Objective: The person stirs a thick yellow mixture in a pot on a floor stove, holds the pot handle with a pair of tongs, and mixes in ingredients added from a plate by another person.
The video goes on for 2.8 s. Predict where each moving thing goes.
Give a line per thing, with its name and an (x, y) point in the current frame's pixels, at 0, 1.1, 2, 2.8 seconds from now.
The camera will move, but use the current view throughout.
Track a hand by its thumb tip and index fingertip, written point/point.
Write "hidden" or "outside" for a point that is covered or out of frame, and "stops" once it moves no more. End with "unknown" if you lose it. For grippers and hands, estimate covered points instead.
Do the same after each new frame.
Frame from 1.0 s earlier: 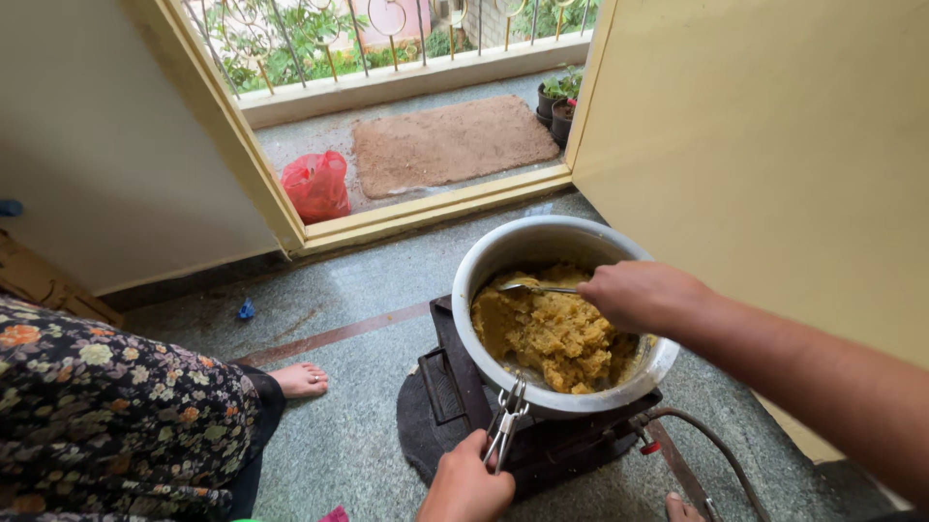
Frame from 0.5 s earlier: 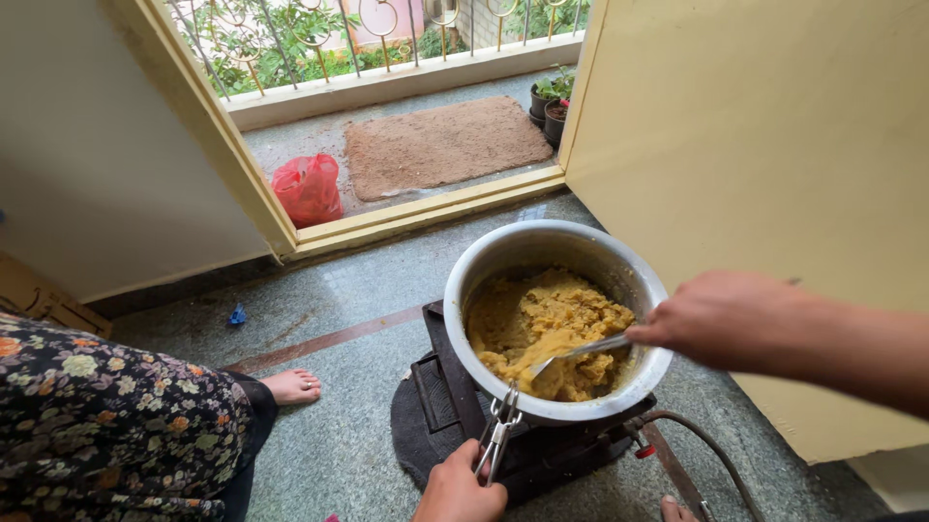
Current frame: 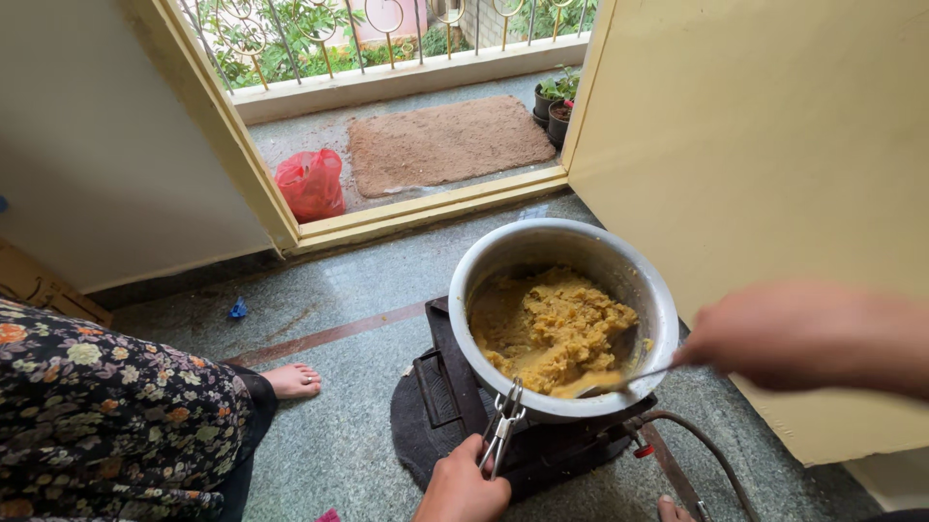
long metal spoon: (636, 377) (532, 353) (588, 258) (554, 327)
right hand: (725, 355)/(672, 367) (583, 405)/(569, 388) (729, 196)/(729, 245) (588, 295)/(616, 315)

